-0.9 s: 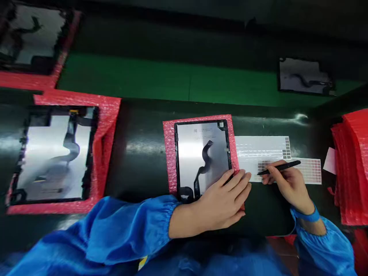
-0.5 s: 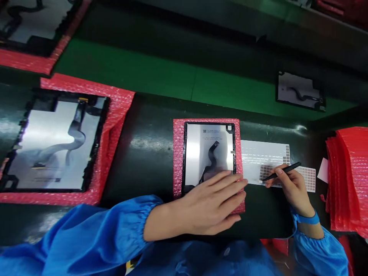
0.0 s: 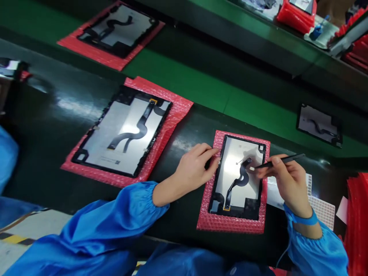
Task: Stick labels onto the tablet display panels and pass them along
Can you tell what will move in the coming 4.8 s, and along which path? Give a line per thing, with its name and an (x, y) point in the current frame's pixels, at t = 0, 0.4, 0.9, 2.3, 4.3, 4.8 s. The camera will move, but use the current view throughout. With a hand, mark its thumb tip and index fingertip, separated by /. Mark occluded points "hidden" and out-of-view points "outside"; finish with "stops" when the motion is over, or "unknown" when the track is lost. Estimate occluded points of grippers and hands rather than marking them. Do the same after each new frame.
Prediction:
black tweezers: (279, 161) (245, 148) (244, 148) (298, 175) hidden hidden
tablet display panel: (239, 178) (225, 173) (223, 171) (258, 189) (186, 57) (186, 57)
pink bubble-wrap sleeve: (236, 182) (219, 176) (216, 173) (243, 193) (183, 61) (183, 61)
tablet display panel: (320, 125) (320, 125) (320, 125) (320, 125) (253, 93) (250, 94)
left hand: (216, 156)/(218, 151) (220, 168)/(220, 158) (220, 167)/(219, 157) (226, 160)/(220, 145) (251, 68)/(248, 66) (233, 61)/(231, 55)
right hand: (273, 157)/(267, 161) (234, 143)/(233, 149) (233, 144)/(232, 149) (294, 170)/(285, 167) unknown

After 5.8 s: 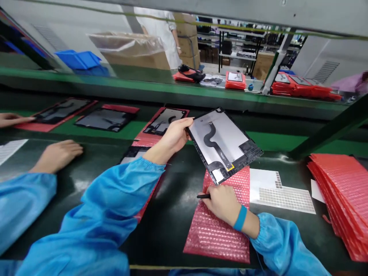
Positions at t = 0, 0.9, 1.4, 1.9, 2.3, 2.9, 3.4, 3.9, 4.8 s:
black tweezers: (205, 196) (298, 172) (287, 175) (288, 174) (287, 174) (290, 171) (253, 173) (252, 174) (269, 177)
tablet display panel: (224, 144) (226, 193) (230, 192) (232, 184) (229, 183) (220, 191) stops
pink bubble-wrap sleeve: (221, 215) (219, 203) stops
left hand: (196, 121)/(196, 122) (226, 162)/(225, 161) (224, 163)/(220, 165) (222, 160)/(218, 161) (223, 160)/(221, 160) (234, 201)/(236, 195) (237, 204)/(239, 190) (237, 204)/(239, 188) (237, 203)/(238, 184)
right hand: (201, 195)/(209, 198) (295, 166)/(288, 175) (284, 170)/(280, 176) (284, 170)/(280, 175) (283, 170)/(280, 175) (285, 167)/(283, 172) (246, 169)/(247, 176) (246, 170)/(246, 176) (261, 174)/(260, 179)

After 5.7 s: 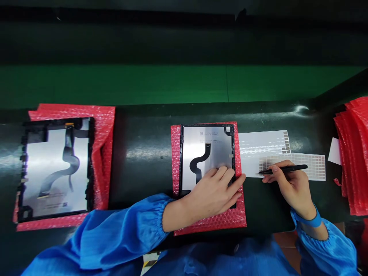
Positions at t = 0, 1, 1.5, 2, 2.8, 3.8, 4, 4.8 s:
black tweezers: (283, 169) (282, 163) (205, 137) (201, 134) (203, 133) (269, 147) (271, 146) (288, 152)
tablet display panel: (208, 166) (186, 174) (152, 179) (134, 175) (156, 176) (200, 181) (188, 118) (44, 16)
pink bubble-wrap sleeve: (208, 178) (208, 178) (208, 178) (208, 178) (208, 178) (197, 190) (193, 139) (40, 32)
left hand: (240, 192)/(243, 174) (191, 166)/(192, 153) (184, 162)/(183, 150) (183, 162)/(182, 150) (183, 162)/(185, 150) (181, 154)/(166, 140) (167, 102)/(142, 80) (230, 124)/(241, 116)
right hand: (270, 165)/(269, 171) (275, 159)/(273, 166) (189, 133)/(201, 140) (186, 132)/(195, 138) (187, 130)/(196, 136) (263, 142)/(255, 144) (267, 142)/(256, 143) (288, 144)/(273, 147)

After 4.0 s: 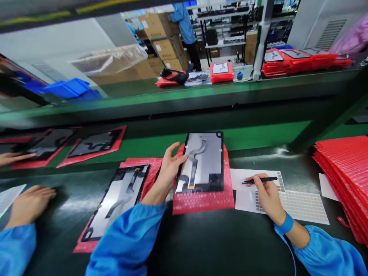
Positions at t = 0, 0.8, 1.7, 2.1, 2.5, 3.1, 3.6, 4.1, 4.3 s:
black tweezers: (260, 180) (270, 183) (267, 190) (276, 186) (353, 176) (324, 193) (247, 219) (262, 190) (275, 175)
tablet display panel: (201, 163) (146, 136) stops
pink bubble-wrap sleeve: (202, 176) (142, 143) stops
pink bubble-wrap sleeve: hidden hidden hidden hidden outside (352, 189) (257, 188) (221, 211) (219, 211)
left hand: (190, 154)/(179, 144) (228, 165)/(235, 159) (248, 189)/(247, 172) (244, 186)/(244, 171) (246, 182)/(245, 168) (253, 191)/(254, 175) (214, 199)/(241, 184) (199, 170)/(203, 167) (199, 168)/(197, 161)
right hand: (255, 176)/(250, 179) (267, 177)/(260, 181) (262, 182)/(260, 189) (274, 177)/(269, 188) (341, 171)/(340, 170) (312, 188)/(312, 188) (236, 213)/(234, 216) (259, 192)/(250, 186) (272, 172)/(265, 170)

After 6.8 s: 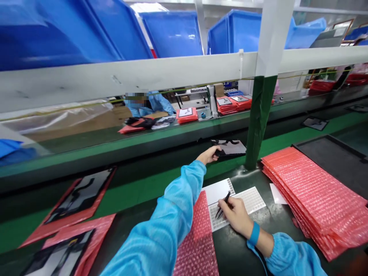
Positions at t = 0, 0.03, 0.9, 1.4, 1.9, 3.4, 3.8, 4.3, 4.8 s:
black tweezers: (223, 205) (223, 205) (229, 193) (239, 180) (239, 180) (218, 199) (218, 204) stops
tablet display panel: (230, 148) (230, 148) (179, 254) (185, 250) (185, 250) (186, 247) stops
left hand: (223, 147)/(222, 149) (223, 147)/(223, 149) outside outside (241, 225)/(232, 197) (208, 249)/(208, 234) (211, 249)/(209, 231) (209, 249)/(208, 230) (210, 248)/(208, 224)
right hand: (217, 200)/(222, 214) (217, 200)/(222, 213) (229, 190)/(229, 191) (234, 178)/(237, 178) (234, 179)/(236, 181) (210, 199)/(217, 202) (210, 205)/(216, 208) stops

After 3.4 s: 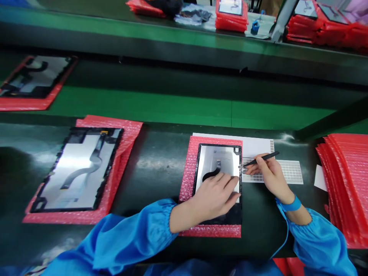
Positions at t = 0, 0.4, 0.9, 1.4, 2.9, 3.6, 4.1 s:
black tweezers: (261, 159) (259, 164) (259, 164) (257, 164) (263, 151) (217, 156) (218, 156)
left hand: (237, 194)/(237, 182) (238, 195)/(238, 179) (238, 194)/(238, 179) (238, 194)/(239, 174) (249, 192)/(246, 168) (197, 180)/(198, 171) (197, 181)/(198, 170)
right hand: (256, 156)/(255, 160) (253, 162)/(251, 164) (251, 162)/(250, 165) (251, 162)/(250, 165) (256, 148)/(257, 152) (207, 154)/(210, 157) (208, 155)/(210, 157)

